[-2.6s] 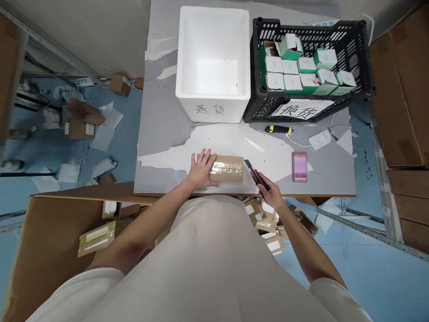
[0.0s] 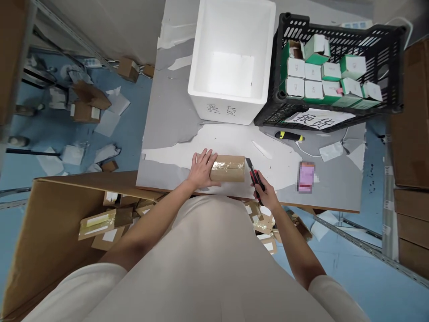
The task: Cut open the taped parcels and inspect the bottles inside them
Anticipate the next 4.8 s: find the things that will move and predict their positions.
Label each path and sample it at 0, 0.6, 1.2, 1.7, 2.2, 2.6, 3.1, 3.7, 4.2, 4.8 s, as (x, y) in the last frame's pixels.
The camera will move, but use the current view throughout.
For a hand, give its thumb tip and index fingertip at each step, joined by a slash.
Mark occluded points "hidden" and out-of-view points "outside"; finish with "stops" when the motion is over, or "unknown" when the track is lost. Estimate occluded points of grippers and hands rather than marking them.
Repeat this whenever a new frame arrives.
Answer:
red and black utility knife: (255, 179) (258, 188) (261, 177) (253, 173) (250, 180) (254, 171) (230, 161) (230, 163) (275, 172) (261, 178)
left hand: (220, 183)/(217, 154) (221, 182)/(217, 155) (213, 185)/(197, 156) (206, 166)/(206, 168) (207, 184)/(205, 172) (203, 167)/(204, 169) (212, 173)/(220, 170) (212, 173)/(219, 171) (212, 174)/(219, 171) (226, 177)/(223, 149)
right hand: (256, 184)/(258, 171) (260, 197)/(256, 183) (260, 183)/(260, 178) (253, 173)/(253, 170) (250, 182)/(250, 178) (254, 173)/(253, 169) (235, 167)/(230, 156) (242, 167)/(226, 160) (287, 180)/(273, 168) (261, 180)/(261, 168)

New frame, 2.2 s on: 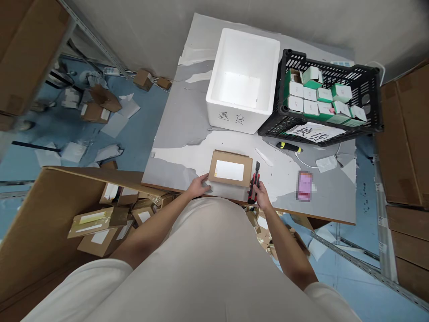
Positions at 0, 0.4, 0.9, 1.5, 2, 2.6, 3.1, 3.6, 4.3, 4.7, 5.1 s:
small taped brown cardboard parcel: (230, 169) (233, 171) (233, 162) (233, 163) (232, 163) (236, 164) (237, 163) (235, 166) (234, 167) (230, 164) (234, 165)
red and black utility knife: (254, 183) (259, 173) (234, 160) (234, 160) (278, 172) (269, 177) (268, 187) (255, 166) (253, 185) (263, 159) (263, 177)
left hand: (213, 184)/(211, 174) (211, 166)/(211, 170) (219, 173)/(227, 171) (219, 174)/(225, 172) (219, 174)/(225, 172) (231, 178)/(230, 152) (232, 177)/(231, 152) (224, 180)/(224, 169) (229, 153)/(229, 144) (216, 168)/(208, 161) (230, 179)/(230, 151)
right hand: (254, 184)/(253, 182) (259, 175)/(257, 172) (242, 168)/(237, 158) (247, 168)/(233, 161) (289, 183)/(276, 172) (265, 182)/(264, 173) (267, 196)/(265, 186) (251, 168)/(249, 167) (252, 185)/(250, 185) (261, 163)/(261, 161) (260, 184)/(262, 174)

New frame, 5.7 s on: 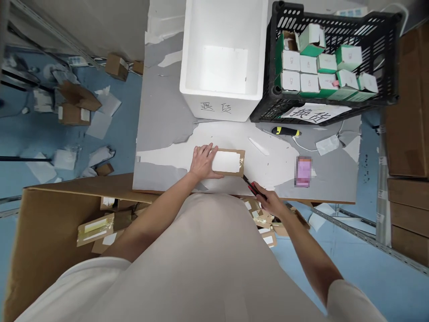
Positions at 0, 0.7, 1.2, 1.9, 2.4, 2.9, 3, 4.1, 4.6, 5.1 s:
red and black utility knife: (254, 189) (265, 179) (255, 166) (252, 182) stops
green and white product box: hidden hidden hidden (214, 168) (214, 168) (214, 168) (214, 168) (200, 170) (194, 168) (193, 165)
left hand: (222, 176)/(218, 147) (224, 173)/(219, 147) (219, 186)/(221, 173) (218, 190)/(221, 172) (202, 177)/(203, 152) (196, 167)/(205, 158) (209, 171)/(213, 169) (204, 181)/(201, 155) (204, 178)/(204, 163) (207, 175)/(203, 151)
right hand: (258, 196)/(254, 182) (266, 187)/(270, 171) (252, 176)/(256, 165) (221, 151)/(223, 147) (227, 173)/(225, 162) (238, 177)/(231, 172) (233, 170)/(229, 169) (221, 164)/(222, 163) (209, 173)/(206, 163) (210, 175)/(205, 159)

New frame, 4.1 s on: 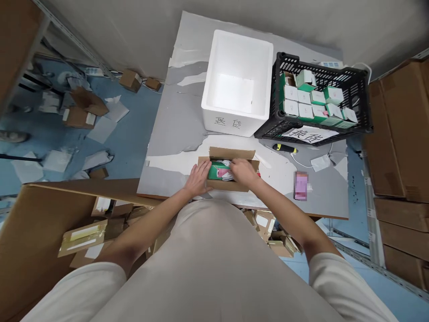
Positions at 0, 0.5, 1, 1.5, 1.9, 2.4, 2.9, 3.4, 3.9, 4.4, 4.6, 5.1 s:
small taped brown cardboard parcel: (229, 170) (216, 167) (220, 165) (221, 158) (230, 147) (232, 160) stops
green and white product box: (221, 172) (213, 172) (217, 168) (231, 150) (279, 180) (235, 191) stops
left hand: (212, 188)/(211, 163) (213, 184)/(213, 171) (216, 182)/(215, 159) (213, 174)/(215, 159) (214, 161)/(216, 147) (229, 200)/(230, 172) (231, 199)/(230, 175) (231, 198)/(232, 178) (230, 199)/(232, 179) (232, 200)/(232, 181) stops
right hand: (230, 172)/(230, 171) (217, 181)/(214, 171) (219, 182)/(215, 166) (230, 159)/(236, 142) (266, 185)/(289, 168) (229, 197)/(233, 184) (231, 198)/(232, 181) (233, 197)/(233, 187) (232, 198)/(233, 188) (232, 197)/(233, 182) (233, 198)/(234, 184) (232, 199)/(235, 185)

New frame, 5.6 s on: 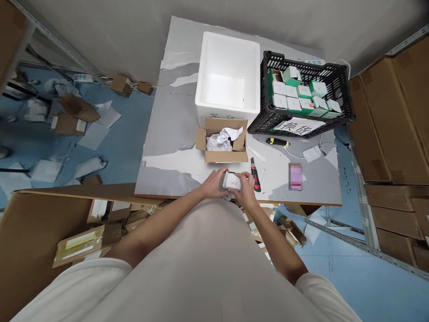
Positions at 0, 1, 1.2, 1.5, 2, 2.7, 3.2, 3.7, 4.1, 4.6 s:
green and white product box: (232, 182) (232, 186) (234, 182) (234, 182) (230, 185) (232, 185) (245, 195) stops
light green bottle: hidden (233, 181) (233, 181) (233, 181) (231, 182) (263, 174) (238, 143) (251, 153) (256, 155) (253, 151)
left hand: (231, 193)/(230, 170) (228, 189)/(235, 178) (224, 195)/(227, 178) (234, 190)/(229, 170) (232, 199)/(232, 170) (233, 198)/(224, 164) (244, 165)/(232, 143) (243, 181)/(235, 161) (248, 190)/(237, 166) (224, 163)/(233, 157)
right hand: (232, 189)/(235, 176) (238, 190)/(234, 177) (243, 189)/(241, 182) (246, 189)/(243, 182) (233, 186)/(235, 179) (274, 182)/(289, 158) (256, 156)/(246, 152) (273, 127)/(266, 120) (286, 123)/(271, 122) (266, 125)/(263, 118)

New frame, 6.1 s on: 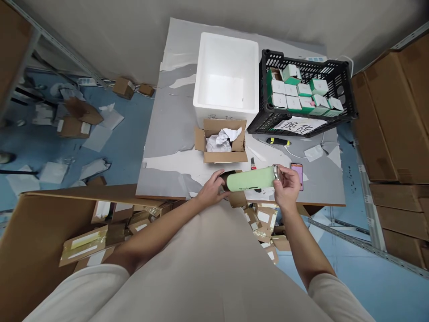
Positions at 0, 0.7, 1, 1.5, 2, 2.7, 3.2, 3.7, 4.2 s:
green and white product box: (229, 183) (228, 183) (230, 179) (230, 184) (230, 180) (230, 177) (387, 33) (310, 72) (309, 71)
light green bottle: (252, 179) (229, 181) (230, 180) (230, 180) hidden hidden hidden hidden hidden
left hand: (229, 193)/(225, 187) (228, 191)/(225, 180) (229, 190)/(221, 169) (226, 198)/(227, 176) (228, 194)/(224, 170) (218, 178)/(218, 164) (217, 165)/(215, 155) (215, 165)/(212, 156) (217, 165)/(212, 151)
right hand: (273, 179)/(281, 170) (227, 187)/(228, 175) (238, 187)/(244, 170) (241, 193)/(233, 182) (233, 178)/(227, 171) (231, 185)/(229, 175) (394, 40)/outside (304, 71)/(313, 70) (304, 74)/(324, 58)

